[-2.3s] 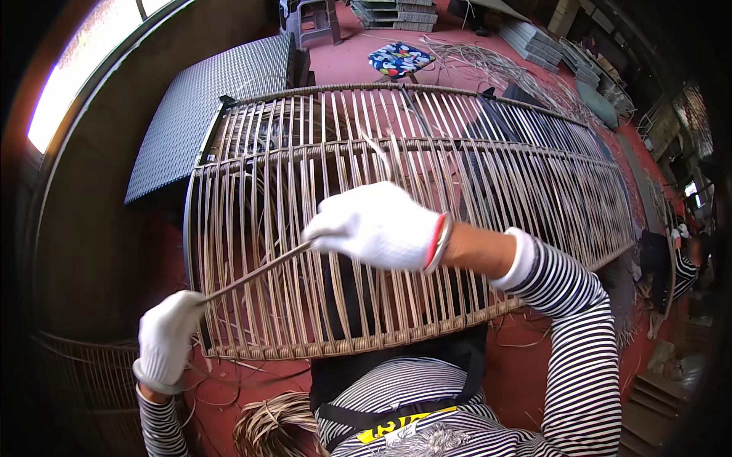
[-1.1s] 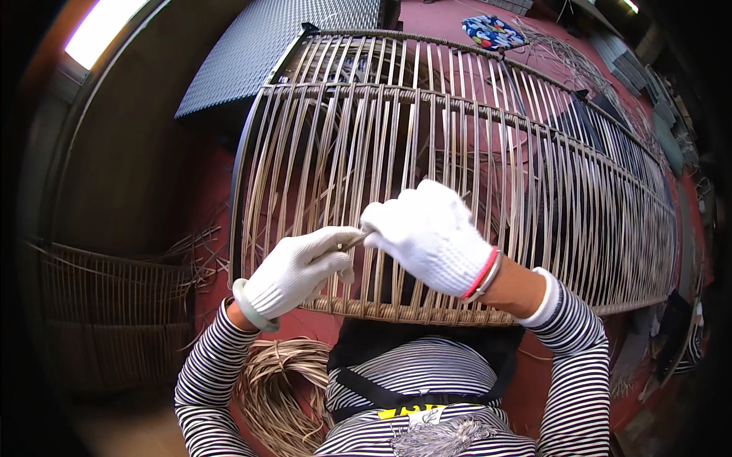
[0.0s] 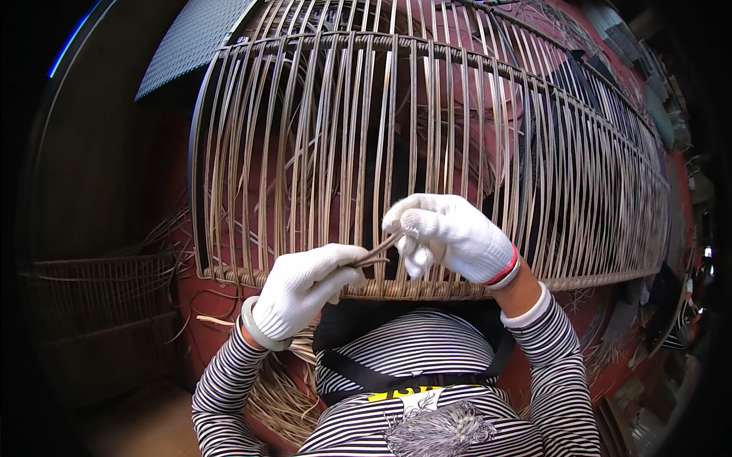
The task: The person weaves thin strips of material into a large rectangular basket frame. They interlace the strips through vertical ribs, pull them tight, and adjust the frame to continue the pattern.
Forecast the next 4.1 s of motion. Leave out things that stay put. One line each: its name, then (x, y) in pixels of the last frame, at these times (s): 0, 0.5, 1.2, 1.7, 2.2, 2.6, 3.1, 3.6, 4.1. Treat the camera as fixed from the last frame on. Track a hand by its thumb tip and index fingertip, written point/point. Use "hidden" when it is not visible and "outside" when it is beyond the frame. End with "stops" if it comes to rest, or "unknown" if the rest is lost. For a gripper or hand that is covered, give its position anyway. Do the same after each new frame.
long thin brown weaving strips: (377, 250) (373, 243) (329, 245) (314, 255) (267, 293) (184, 211) (199, 184) (198, 174) (198, 163)
left hand: (355, 277)/(364, 252) (356, 265)/(365, 249) (318, 257)/(318, 234) (305, 266)/(305, 249) (268, 301)/(265, 291) (178, 221)/(187, 219) (193, 196)/(204, 191) (193, 184)/(202, 186) (188, 175)/(197, 174)
right hand: (406, 212)/(382, 225) (392, 229)/(382, 226) (350, 231)/(330, 229) (325, 255)/(312, 248) (282, 298)/(267, 284) (207, 206)/(191, 200) (219, 182)/(209, 171) (211, 140)/(222, 155) (202, 145)/(222, 150)

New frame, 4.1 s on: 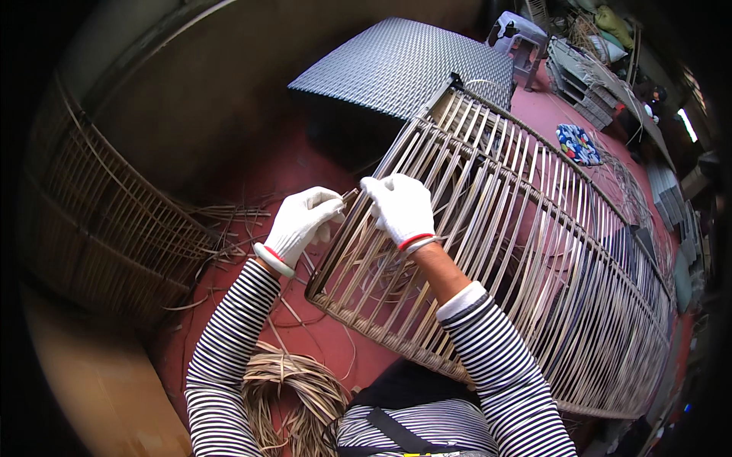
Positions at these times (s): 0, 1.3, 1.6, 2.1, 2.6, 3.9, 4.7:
long thin brown weaving strips: (350, 195) (355, 197) (391, 217) (376, 212) (341, 208) (322, 219) (359, 241)
left hand: (339, 201)/(341, 203) (352, 153)/(357, 140) (379, 219)/(381, 213) (368, 215)/(365, 212) (402, 229)/(411, 208) (392, 221)/(392, 215) (421, 245)/(415, 249)
right hand: (364, 184)/(373, 199) (401, 196)/(398, 205) (407, 211)/(414, 203) (388, 211)/(401, 185) (413, 220)/(414, 213) (408, 218)/(413, 206) (443, 241)/(443, 239)

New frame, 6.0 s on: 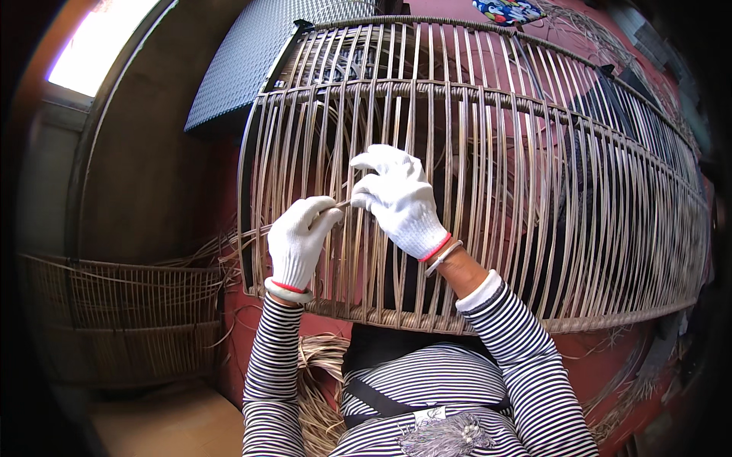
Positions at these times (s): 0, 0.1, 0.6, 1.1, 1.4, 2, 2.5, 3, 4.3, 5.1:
long thin brown weaving strips: (261, 232) (261, 231) (267, 235) (264, 237) (285, 228) (290, 227) (319, 218) (322, 221) (380, 217) (411, 215)
left hand: (338, 213)/(330, 203) (335, 211)/(327, 206) (335, 217)/(330, 219) (336, 208)/(332, 203) (370, 208)/(373, 203) (359, 198)/(362, 182) (403, 191)/(397, 203) (404, 196)/(405, 191) (472, 227)/(466, 219) (502, 221)/(498, 212)
right hand: (356, 201)/(363, 190) (356, 202)/(362, 193) (354, 203)/(349, 165) (351, 201)/(357, 195) (382, 195)/(392, 187) (390, 192)/(395, 191) (422, 188)/(423, 159) (427, 192)/(427, 188) (495, 225)/(497, 217) (519, 221)/(523, 220)

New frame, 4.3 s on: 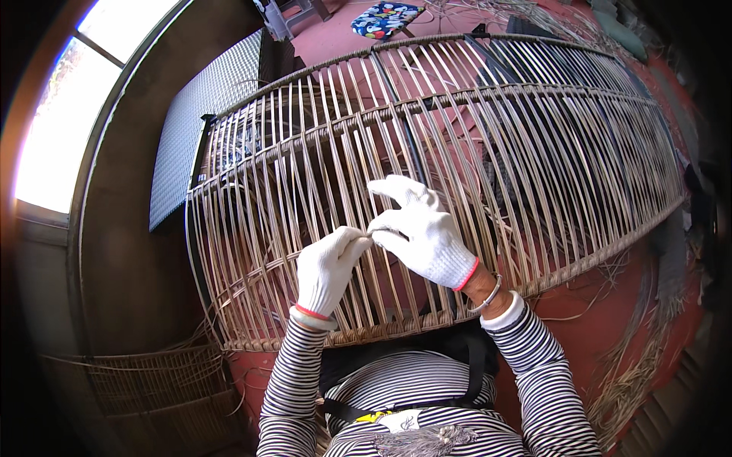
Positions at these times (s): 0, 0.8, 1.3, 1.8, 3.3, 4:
long thin brown weaving strips: (280, 262) (302, 252) (308, 251) (328, 249) (330, 246) (360, 244)
left hand: (366, 242)/(361, 238) (391, 227)/(387, 220) (392, 217)/(383, 222) (417, 206)/(411, 220) (415, 213)/(405, 224) (462, 210)/(450, 206)
right hand: (379, 234)/(381, 226) (405, 221)/(412, 217) (402, 201)/(406, 194) (446, 191)/(448, 185) (429, 201)/(423, 185) (478, 199)/(479, 197)

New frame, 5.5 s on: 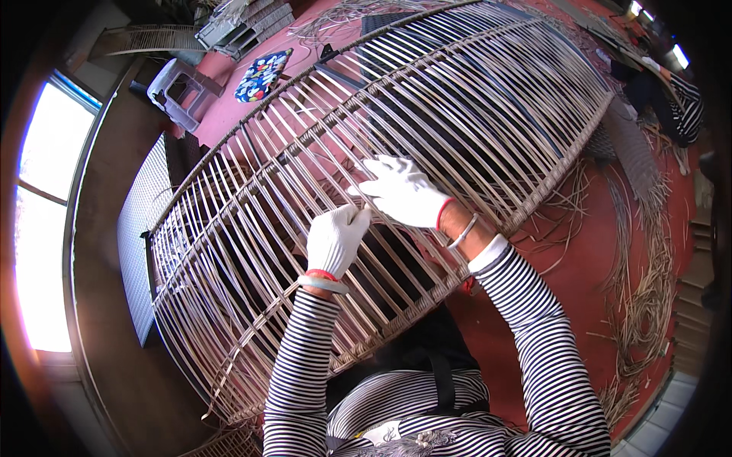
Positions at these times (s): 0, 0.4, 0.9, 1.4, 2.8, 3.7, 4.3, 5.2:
large rectangular wicker frame with ribs: (343, 177) (343, 177) (343, 177) (343, 177) (343, 177) (331, 204) (323, 211) (275, 235)
long thin brown weaving strips: (280, 302) (293, 287) (296, 291) (311, 263) (421, 167) (300, 285) (323, 268) (277, 293)
left hand: (365, 209)/(356, 229) (391, 200)/(379, 202) (390, 191)/(381, 208) (411, 162)/(406, 154) (414, 271)/(410, 222) (277, 382)/(280, 362) (330, 272)/(326, 219) (267, 316)/(258, 302)
right hand: (372, 201)/(364, 189) (402, 186)/(406, 182) (393, 179)/(387, 175) (434, 152)/(434, 151) (486, 125)/(495, 126) (431, 232)/(426, 227) (458, 197)/(459, 185) (465, 150)/(462, 152)

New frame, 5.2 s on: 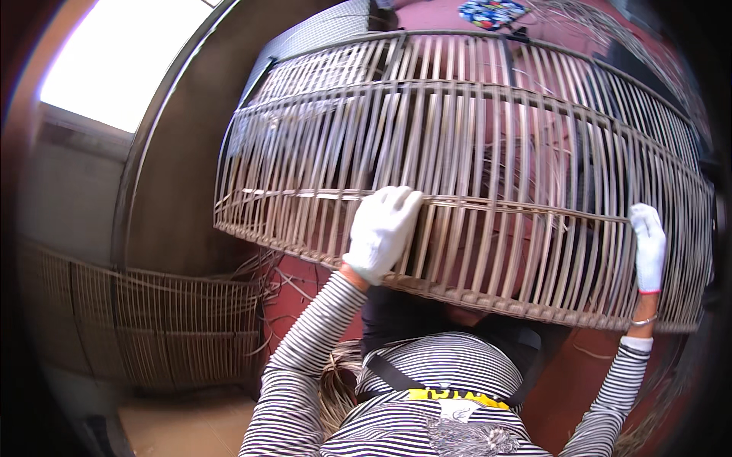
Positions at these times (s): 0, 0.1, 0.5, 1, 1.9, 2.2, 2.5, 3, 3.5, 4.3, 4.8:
large rectangular wicker frame with ribs: (435, 149) (428, 146) (417, 147) stops
long thin brown weaving strips: (435, 200) (430, 200) (439, 199) (378, 197) (327, 199) (335, 200) (348, 201) (347, 203) (344, 204) (420, 218) (465, 197)
left hand: (410, 213)/(416, 195) (413, 215)/(415, 196) (399, 225)/(399, 207) (236, 201)/(238, 205) (207, 216)/(210, 213) (204, 182)/(210, 180) (213, 177)/(217, 175) (208, 179)/(213, 177) (196, 184)/(197, 187) (201, 224)/(195, 217) (325, 223)/(332, 206)
right hand: (638, 214)/(634, 213) (641, 211)/(636, 210) (647, 210)/(644, 207) (656, 216)/(653, 209) (673, 193)/(670, 197) (671, 193)/(671, 203) (672, 196)/(671, 205) (674, 200)/(671, 205) (672, 194)/(673, 200) (661, 201)/(659, 200) (637, 202)/(633, 199)

